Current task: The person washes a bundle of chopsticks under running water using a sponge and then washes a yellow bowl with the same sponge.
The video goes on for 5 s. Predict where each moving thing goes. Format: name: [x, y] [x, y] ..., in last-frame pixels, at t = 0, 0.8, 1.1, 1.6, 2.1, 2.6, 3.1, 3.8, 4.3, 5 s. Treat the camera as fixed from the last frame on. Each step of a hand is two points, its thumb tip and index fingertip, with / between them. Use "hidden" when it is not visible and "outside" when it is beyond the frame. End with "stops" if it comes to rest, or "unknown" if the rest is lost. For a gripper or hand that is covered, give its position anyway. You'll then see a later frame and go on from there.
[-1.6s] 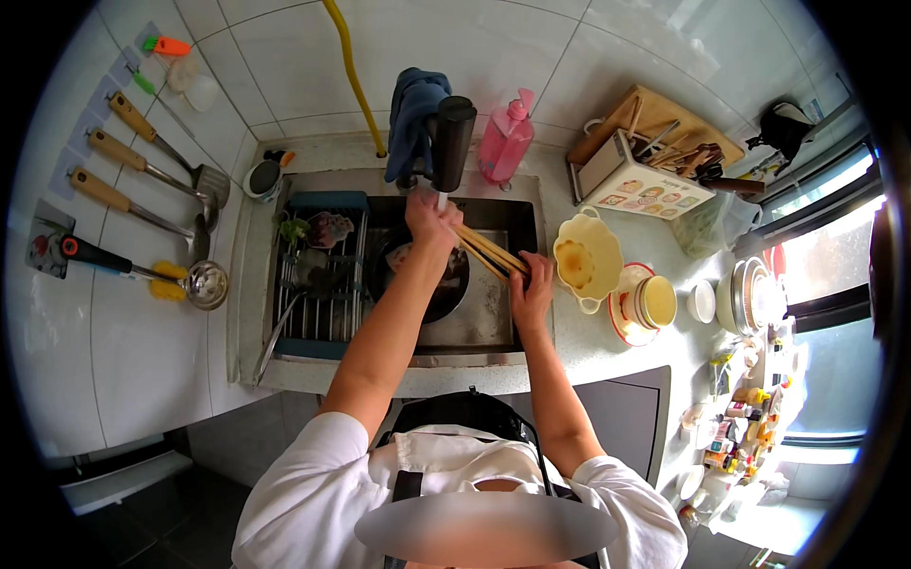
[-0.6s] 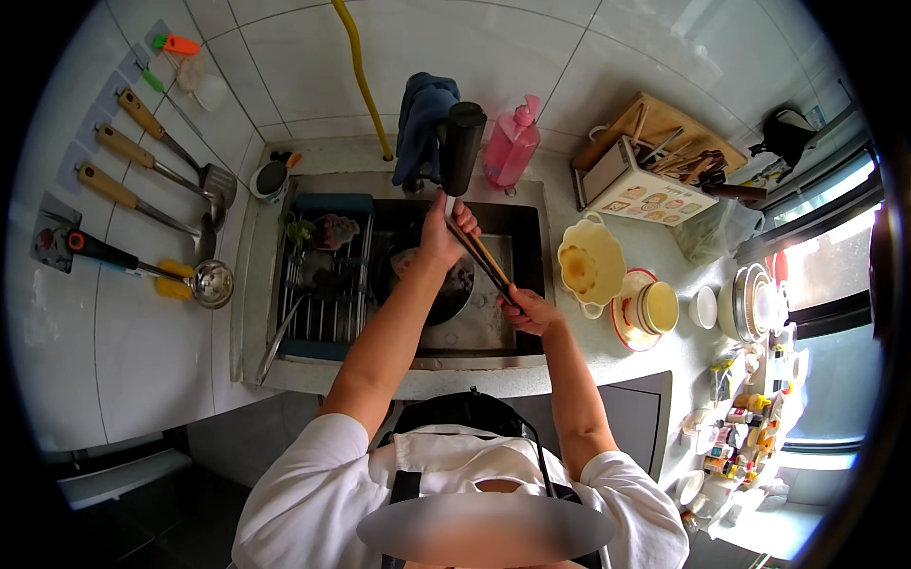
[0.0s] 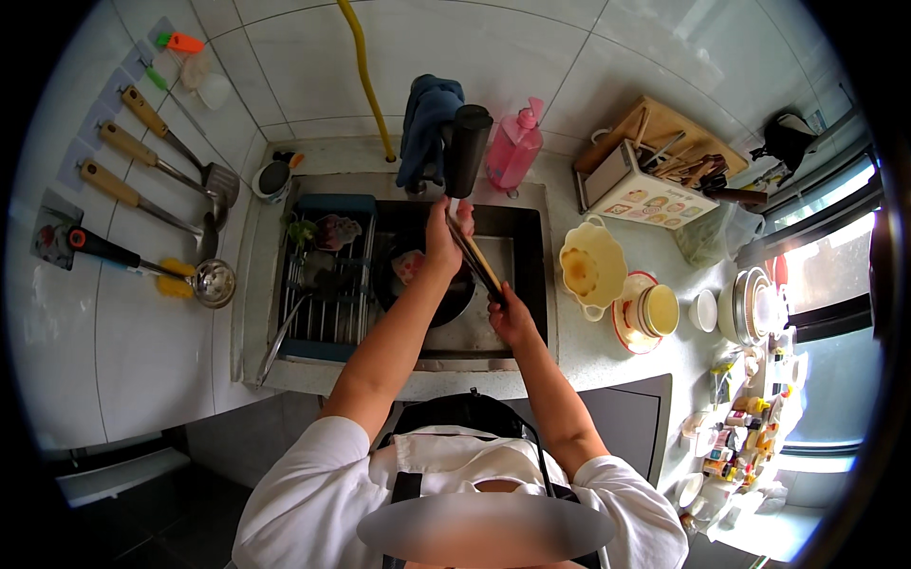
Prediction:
bundle of chopsticks: [477, 260] [443, 230] [414, 221] [424, 229] [473, 246] [575, 270] [669, 263] [671, 151] [664, 159] [664, 159]
left hand: [443, 195]/[460, 210] [385, 194]/[407, 194] [382, 202]/[386, 199] [406, 210]/[407, 207] [475, 235]/[475, 233] [425, 258]/[424, 243] [458, 263]/[457, 251] [494, 269]/[491, 259] [495, 276]/[494, 266] [397, 303]/[396, 293]
right hand: [505, 283]/[498, 290] [495, 240]/[489, 247] [472, 217]/[462, 224] [474, 237]/[478, 230] [481, 269]/[490, 253] [536, 269]/[534, 266] [649, 248]/[647, 242] [656, 143]/[665, 147] [666, 176]/[678, 163] [501, 282]/[498, 271]

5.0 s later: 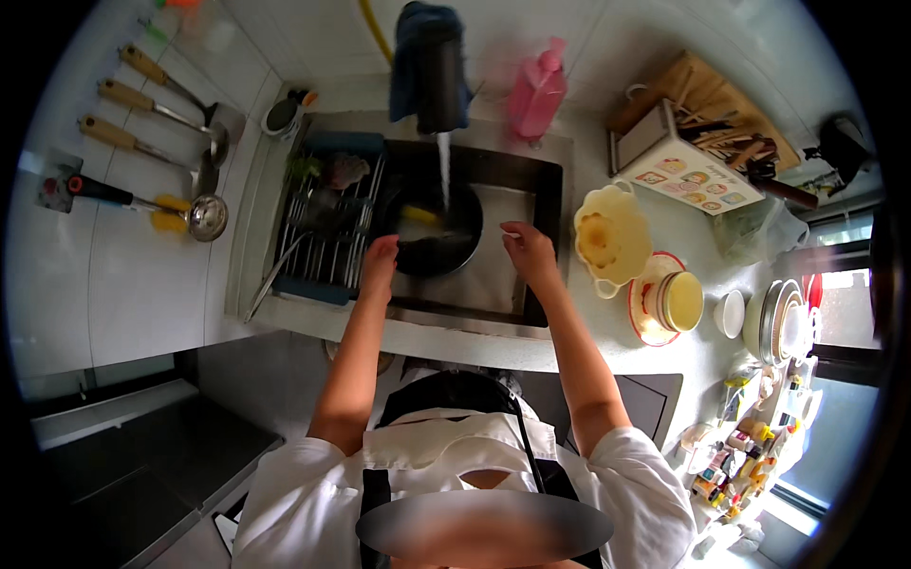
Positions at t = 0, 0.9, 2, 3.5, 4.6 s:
white rice paddle: hidden [422, 228] [392, 232] [422, 209] [433, 206]
yellow and pink sponge: [419, 216] [419, 216] [462, 225] [426, 194] [474, 174]
left hand: [396, 248]/[397, 238] [393, 244]/[398, 235] [385, 248]/[388, 228] [420, 234]/[427, 238] [418, 231]/[421, 237]
right hand: [507, 239]/[506, 226] [447, 247]/[444, 239] [460, 224]/[464, 214] [433, 215]/[430, 186] [486, 156]/[463, 161]

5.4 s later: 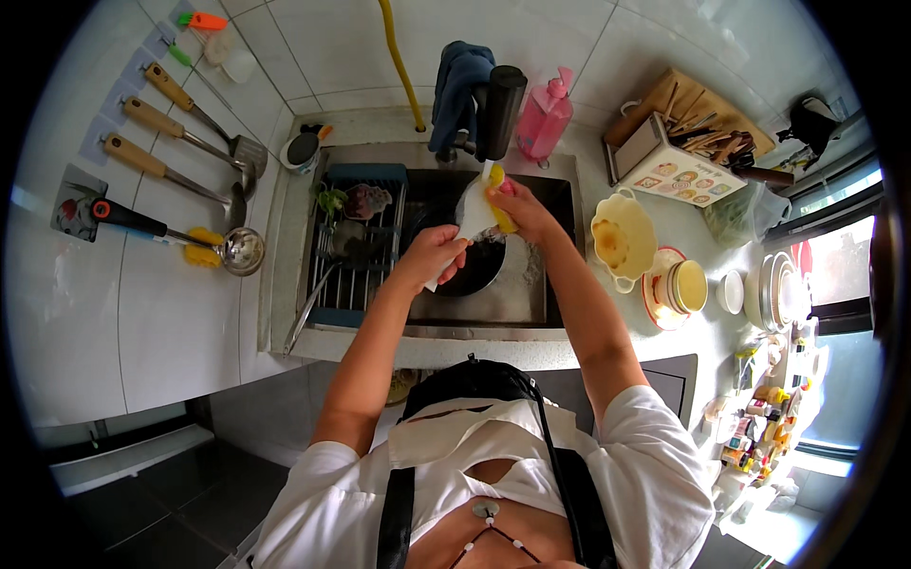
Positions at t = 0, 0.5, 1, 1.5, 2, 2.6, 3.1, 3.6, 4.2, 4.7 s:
yellow and pink sponge: [500, 199] [509, 197] [487, 227] [493, 205] [489, 216] [466, 211] [483, 202] [494, 208] [468, 230] [480, 229]
left hand: [466, 242]/[470, 249] [454, 241]/[453, 261] [459, 240]/[459, 262] [451, 249]/[468, 269] [458, 254]/[459, 264] [460, 268]/[451, 279] [450, 270]/[440, 275] [452, 263]/[443, 268] [455, 250]/[456, 254] [434, 204]/[440, 206]
right hand: [489, 191]/[482, 187] [509, 178]/[501, 186] [489, 200]/[481, 205] [496, 185]/[484, 186] [507, 196]/[490, 192] [475, 200]/[505, 186] [484, 187]/[481, 189] [500, 180]/[489, 196] [462, 213]/[464, 215] [466, 227]/[467, 220]

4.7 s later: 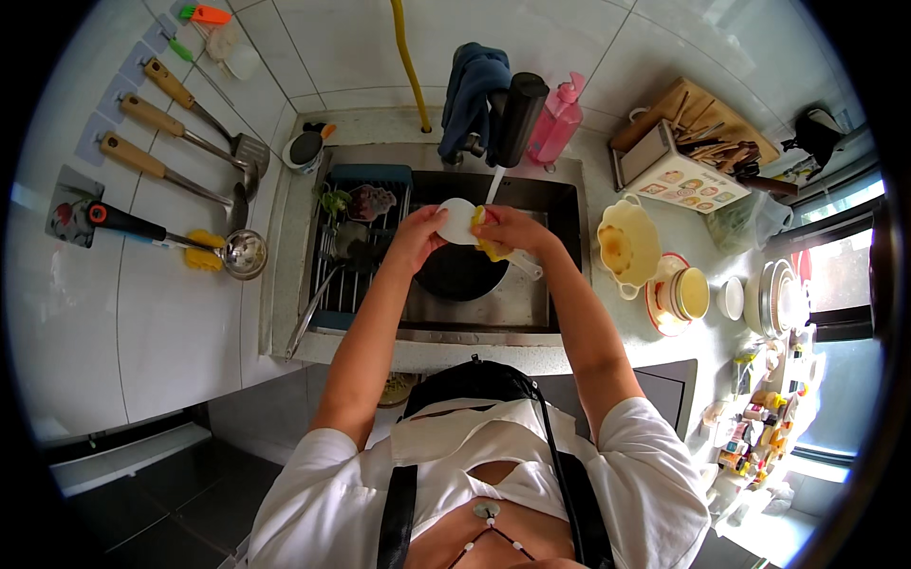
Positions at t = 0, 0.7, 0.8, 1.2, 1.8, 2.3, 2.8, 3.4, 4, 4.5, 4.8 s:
white rice paddle: [473, 229] [458, 201] [466, 201] [490, 197] [442, 229] [383, 251] [344, 269] [356, 253] [364, 264] [310, 171] [240, 85]
yellow and pink sponge: [487, 235] [518, 192] [528, 195] [548, 220] [515, 250] [486, 259] [491, 278] [462, 272] stops
left hand: [441, 209]/[446, 210] [420, 191]/[424, 191] [425, 192]/[430, 191] [461, 194]/[463, 192] [442, 269]/[442, 264] [392, 287]/[392, 285] [352, 306]/[353, 306] [375, 301]/[374, 301] [387, 329]/[389, 320] [295, 286]/[294, 275] [233, 256]/[229, 245]
right hand: [473, 232]/[473, 225] [511, 189]/[516, 180] [528, 183]/[526, 182] [557, 203]/[545, 207] [518, 233]/[511, 238] [484, 239]/[476, 246] [491, 256]/[482, 264] [464, 242]/[464, 227] [363, 258]/[369, 237] [313, 169]/[313, 147] [248, 92]/[251, 71]

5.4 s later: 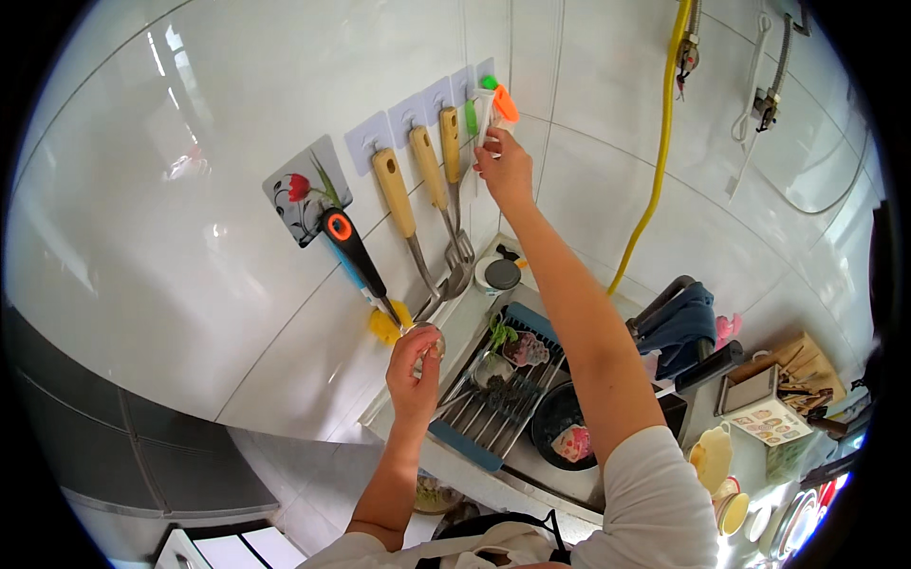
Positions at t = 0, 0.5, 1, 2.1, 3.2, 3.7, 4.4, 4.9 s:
white rice paddle: [483, 135] [472, 168] stops
yellow and pink sponge: [572, 442] [572, 442] [572, 442] [565, 451] [561, 456] [606, 431] [562, 467] [559, 449]
black round pot: [571, 425] [571, 425] [571, 425] [571, 423] [592, 445] stops
left hand: [432, 351]/[433, 337] [436, 368]/[439, 356] [493, 436]/[497, 428] [529, 430]/[519, 418] [550, 443]/[546, 434] [554, 452]/[550, 437] [553, 448]/[547, 435] [551, 450]/[542, 436]
right hand: [478, 153]/[486, 136] [498, 185]/[505, 169] [595, 438]/[594, 433] [570, 457]/[570, 451] [558, 453]/[555, 452] [594, 427]/[596, 424] [559, 471]/[556, 468] [549, 452]/[550, 439]

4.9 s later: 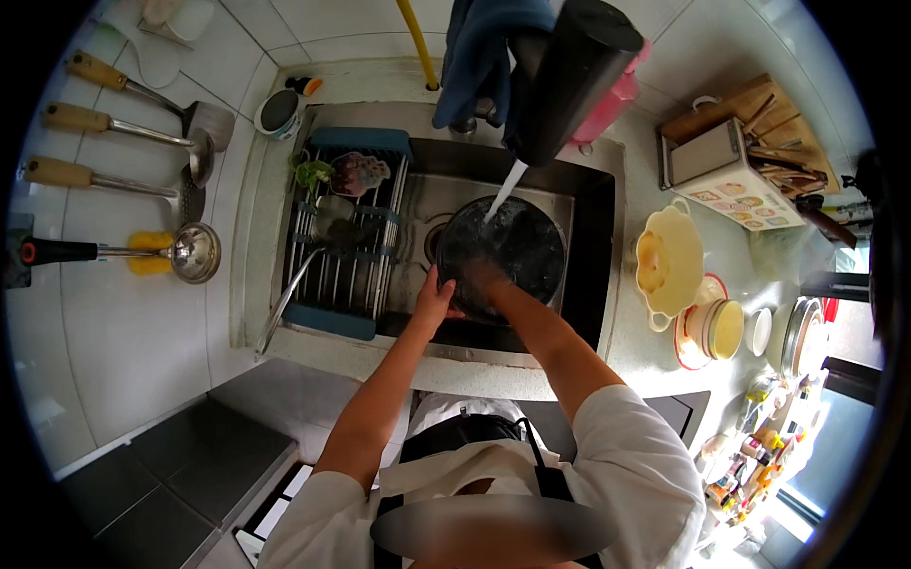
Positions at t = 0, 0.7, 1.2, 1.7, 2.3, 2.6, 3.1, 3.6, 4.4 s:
yellow and pink sponge: [474, 270] [503, 281] [494, 257] [494, 257] [494, 257] [494, 257] [494, 257] [494, 257] hidden
yellow scalloped bowl with handles: [669, 263] [669, 263] [669, 263] [669, 263] [669, 263] [669, 263] [669, 263] [666, 260] [507, 301]
faucet lever handle: hidden hidden [544, 130] [536, 117] [524, 100] [518, 91] [518, 91] [518, 91] hidden
left hand: [453, 280]/[441, 263] [438, 269]/[436, 262] [428, 267]/[430, 253] [435, 263]/[441, 253] [480, 268]/[485, 264] [501, 288]/[501, 283] [591, 307]/[595, 303] [536, 315]/[542, 307] [423, 243]/[440, 247]
right hand: [465, 276]/[462, 259] [510, 283]/[507, 277] [520, 128]/[524, 101] [522, 163]/[523, 140] [595, 305]/[593, 298] [648, 325]/[643, 321] [667, 322]/[657, 316] [655, 285]/[661, 272] [565, 293]/[550, 279]

